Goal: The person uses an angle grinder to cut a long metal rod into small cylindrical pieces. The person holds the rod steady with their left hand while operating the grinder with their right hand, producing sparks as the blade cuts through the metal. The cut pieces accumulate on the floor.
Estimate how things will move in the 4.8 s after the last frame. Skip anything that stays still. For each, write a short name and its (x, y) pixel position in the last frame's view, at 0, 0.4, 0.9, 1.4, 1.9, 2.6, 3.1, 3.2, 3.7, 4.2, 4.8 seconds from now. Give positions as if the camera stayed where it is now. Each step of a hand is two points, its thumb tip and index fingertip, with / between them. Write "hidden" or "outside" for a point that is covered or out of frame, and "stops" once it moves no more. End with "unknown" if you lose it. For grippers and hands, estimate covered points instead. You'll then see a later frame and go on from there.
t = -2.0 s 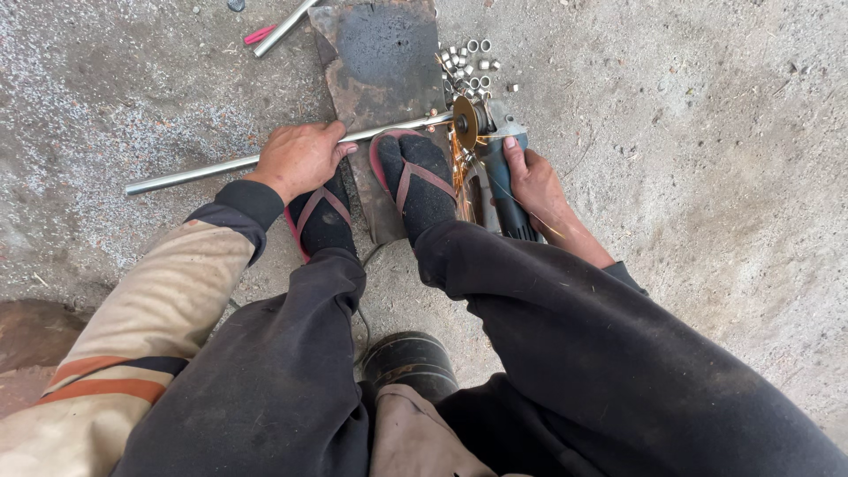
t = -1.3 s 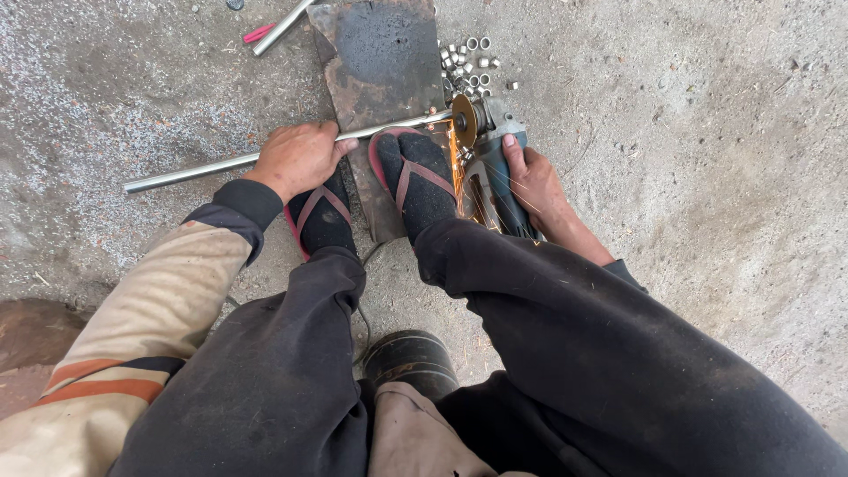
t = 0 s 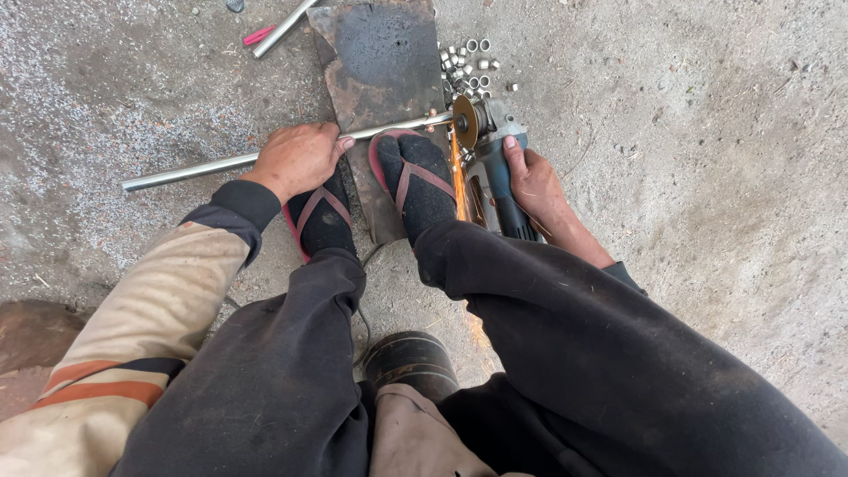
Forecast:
right hand: (512, 139)/(507, 169) (512, 140)/(505, 171) (511, 140)/(504, 168) (507, 132)/(507, 164) (512, 138)/(504, 166) (499, 150)/(501, 176) (502, 142)/(500, 173) (512, 144)/(503, 170) stops

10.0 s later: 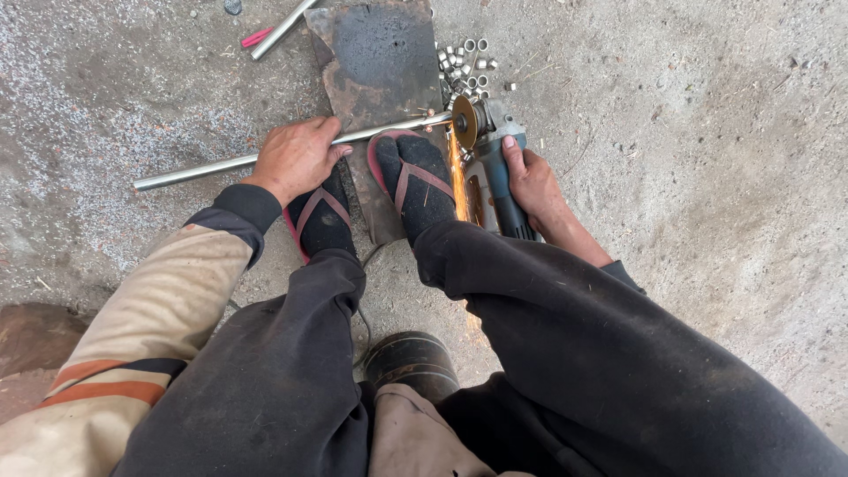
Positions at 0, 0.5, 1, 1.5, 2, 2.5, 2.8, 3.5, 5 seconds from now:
right hand: (511, 137)/(503, 165) (509, 138)/(501, 168) (506, 142)/(503, 175) (497, 147)/(501, 175) (517, 140)/(508, 165) (514, 135)/(505, 163) (518, 136)/(508, 164) (512, 136)/(505, 166) (510, 138)/(503, 168)

